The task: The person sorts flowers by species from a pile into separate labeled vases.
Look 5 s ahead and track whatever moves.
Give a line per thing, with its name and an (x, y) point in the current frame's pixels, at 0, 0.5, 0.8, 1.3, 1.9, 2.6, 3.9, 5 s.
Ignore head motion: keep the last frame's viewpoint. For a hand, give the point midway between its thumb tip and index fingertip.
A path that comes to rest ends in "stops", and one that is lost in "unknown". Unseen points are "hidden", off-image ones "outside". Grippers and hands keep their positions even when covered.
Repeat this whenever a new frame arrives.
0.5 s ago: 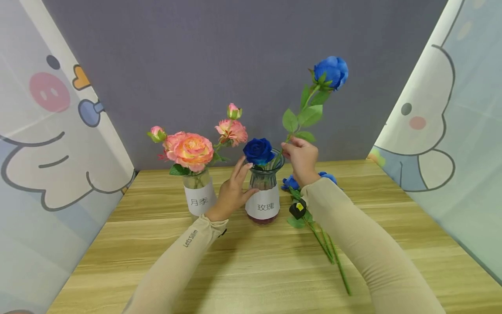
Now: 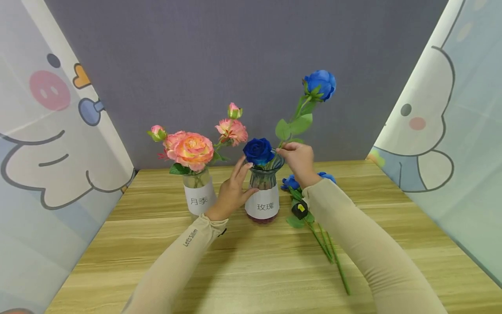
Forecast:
blue long-stemmed leafy rose: (296, 123) (297, 132) (300, 139) stops
blue long-stemmed leafy rose: (325, 180) (325, 180) (325, 180) (325, 180) (325, 180) (325, 180) (325, 180) (321, 213)
right hand: (278, 149) (279, 164) (286, 172) (305, 179) (328, 184) (340, 202) (332, 234) (330, 230)

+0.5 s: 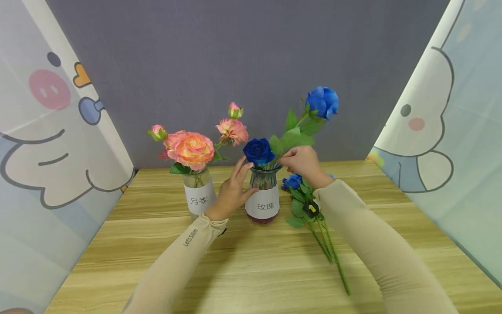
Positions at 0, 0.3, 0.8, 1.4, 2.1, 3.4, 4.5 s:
right hand: (279, 164) (287, 172) (305, 179) (328, 184) (340, 202) (332, 233) (330, 230)

